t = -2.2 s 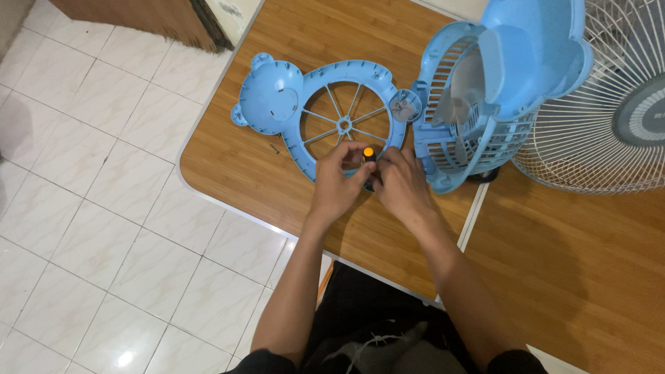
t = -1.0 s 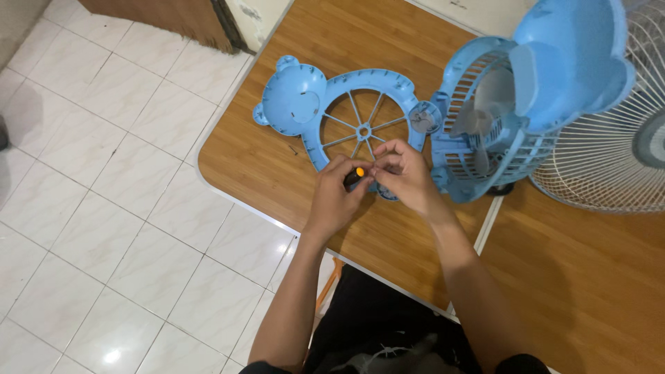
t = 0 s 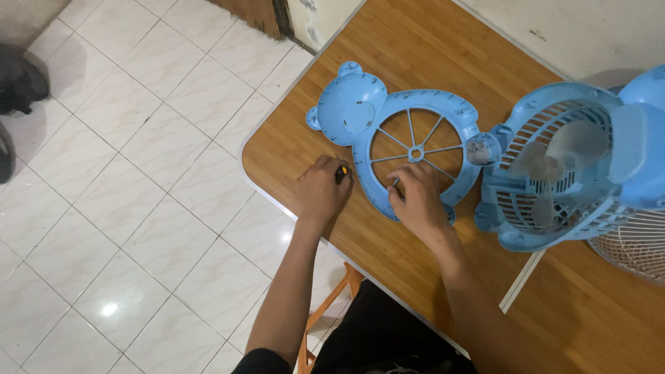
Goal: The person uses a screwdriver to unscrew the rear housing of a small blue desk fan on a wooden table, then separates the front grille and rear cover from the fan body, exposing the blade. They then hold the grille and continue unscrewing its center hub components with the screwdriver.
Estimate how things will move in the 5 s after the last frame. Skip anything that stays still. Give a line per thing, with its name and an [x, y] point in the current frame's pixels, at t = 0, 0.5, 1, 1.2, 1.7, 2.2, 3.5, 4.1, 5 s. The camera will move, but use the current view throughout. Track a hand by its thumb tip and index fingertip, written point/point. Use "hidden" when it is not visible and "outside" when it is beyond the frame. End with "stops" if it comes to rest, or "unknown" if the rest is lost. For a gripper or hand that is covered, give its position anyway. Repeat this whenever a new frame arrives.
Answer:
black and orange screwdriver: [340, 173] [340, 175] [341, 177] [362, 185] [400, 194] hidden [396, 219] [447, 229] [467, 251]
blue bear-shaped front fan grille: [407, 146] [407, 146] [405, 149] [406, 147] [407, 149] [405, 156] [404, 193] [407, 196] [401, 187]
left hand: [348, 172]/[345, 167] [348, 175]/[345, 169] [349, 178]/[350, 172] [370, 186]/[369, 176] [407, 198]/[398, 185] [417, 202]/[403, 189] [404, 230]/[397, 214] [437, 240]/[461, 220] [471, 262]/[482, 242]
right hand: [391, 189]/[391, 178] [407, 186]/[408, 174] [438, 184]/[439, 170] [437, 184]/[438, 171] [440, 185]/[438, 174] [436, 201]/[434, 188] [445, 230]/[444, 216] [477, 273]/[473, 258] [454, 284]/[469, 255]

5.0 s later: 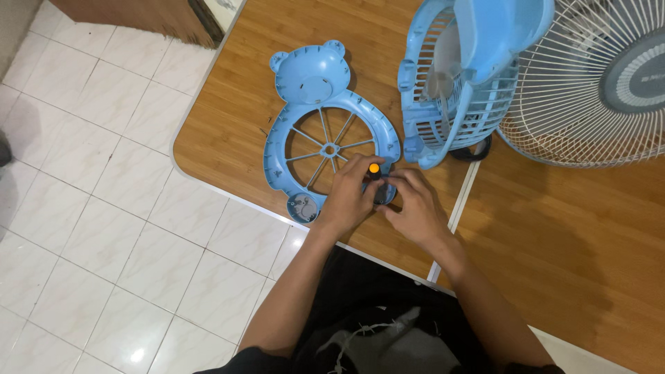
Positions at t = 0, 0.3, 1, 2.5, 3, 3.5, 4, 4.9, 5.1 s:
black and orange screwdriver: [373, 172] [374, 173] [385, 175] [392, 177] [390, 169] [380, 168] stops
left hand: [380, 182]/[383, 160] [380, 183]/[384, 161] [386, 173]/[397, 155] [385, 174]/[395, 162] [389, 169]/[393, 156] [392, 166]/[380, 161] [396, 163]/[387, 154] [396, 172]/[380, 165] [397, 168]/[376, 161]
right hand: [381, 210]/[387, 180] [379, 210]/[387, 179] [383, 185]/[388, 182] [389, 180]/[389, 174] [391, 178]/[388, 170] [388, 178]/[385, 163] [392, 180]/[389, 173] [389, 176]/[385, 166] [383, 184]/[384, 167]

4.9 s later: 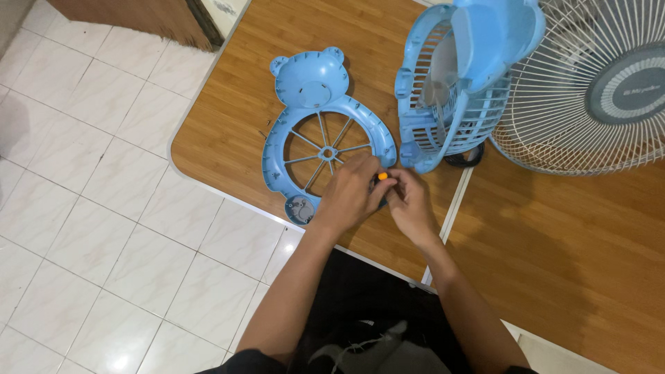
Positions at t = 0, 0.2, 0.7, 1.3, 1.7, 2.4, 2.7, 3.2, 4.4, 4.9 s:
left hand: [392, 182]/[377, 174] [393, 178]/[373, 171] [382, 178]/[394, 162] [387, 187]/[384, 173] [391, 183]/[368, 177] [385, 187]/[392, 174] [392, 188]/[375, 177] [382, 183]/[395, 166] [382, 180]/[390, 169] [396, 179]/[377, 167]

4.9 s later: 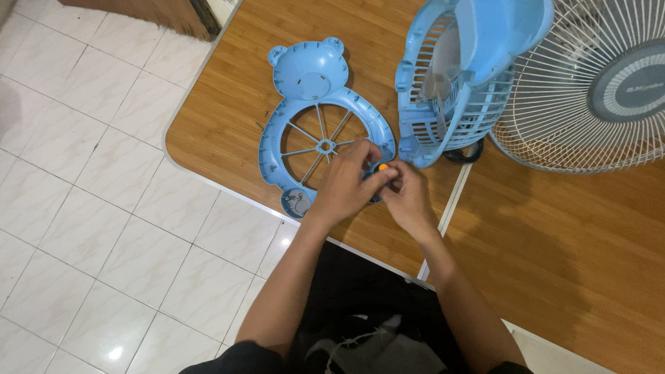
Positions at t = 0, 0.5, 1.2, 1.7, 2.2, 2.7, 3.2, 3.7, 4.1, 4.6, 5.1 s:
black and orange screwdriver: [381, 169] [382, 170] [377, 166] [368, 166] [357, 163] [358, 166] [372, 183] [369, 185] stops
left hand: [395, 172]/[375, 160] [382, 178]/[382, 165] [378, 179]/[382, 156] [387, 170]/[360, 160] [377, 166]/[351, 157] [366, 174]/[363, 156] [367, 186]/[367, 179] [373, 191]/[371, 181] stops
right hand: [377, 183]/[380, 168] [377, 180]/[377, 168] [383, 177]/[377, 167] [376, 182]/[380, 166] [369, 187]/[375, 178] [375, 182]/[377, 179] [383, 187]/[385, 183] stops

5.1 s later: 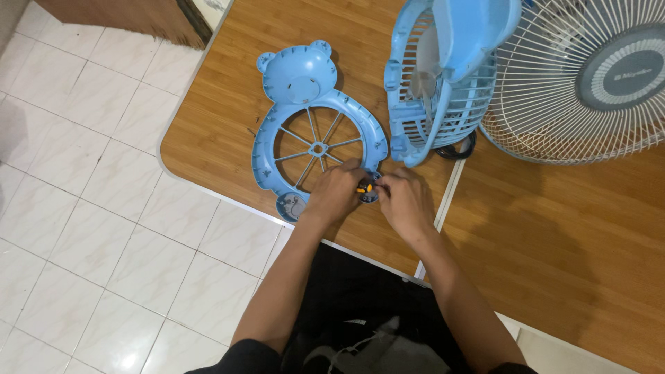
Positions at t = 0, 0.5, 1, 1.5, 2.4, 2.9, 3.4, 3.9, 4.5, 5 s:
black and orange screwdriver: [364, 188] [328, 170] [272, 163] [230, 145] [221, 146] [297, 138] [353, 157] [352, 156] [350, 171] [347, 169]
small dark screw: hidden hidden [295, 156] [278, 142] [251, 119] stops
left hand: [364, 189]/[364, 181] [352, 168]/[349, 158] [286, 157]/[285, 154] [238, 147]/[233, 138] [233, 139]/[224, 132] [300, 154]/[306, 127] [363, 166]/[361, 140] [359, 163]/[359, 139] [346, 178]/[350, 162] [342, 177]/[348, 161]
right hand: [377, 189]/[380, 185] [356, 165]/[357, 155] [290, 159]/[287, 140] [270, 156]/[271, 137] [307, 151]/[299, 140] [371, 177]/[361, 170] [384, 191]/[378, 183] [376, 188]/[375, 181] [377, 183]/[368, 177] [374, 183]/[368, 182]

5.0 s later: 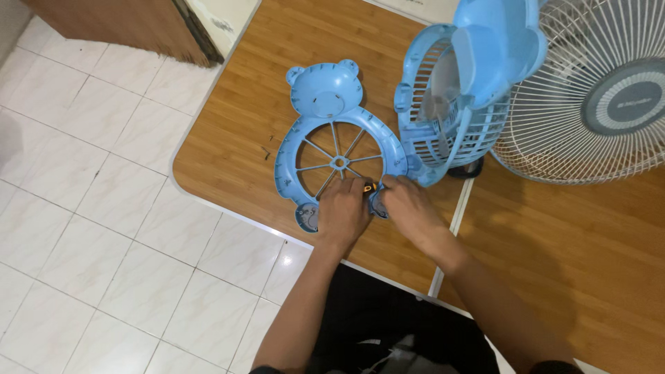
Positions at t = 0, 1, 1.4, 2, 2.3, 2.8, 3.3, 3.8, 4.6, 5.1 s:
black and orange screwdriver: [368, 188] [366, 188] [363, 180] [370, 188] [361, 189] [353, 191] [349, 193] [352, 193] [349, 200] [346, 197]
left hand: [363, 196]/[369, 181] [364, 197]/[368, 185] [361, 192]/[364, 170] [373, 197]/[377, 178] [367, 194]/[364, 172] [358, 196]/[347, 181] [354, 195]/[343, 186] [360, 199]/[346, 184] [358, 198]/[344, 195] [357, 195]/[341, 193]

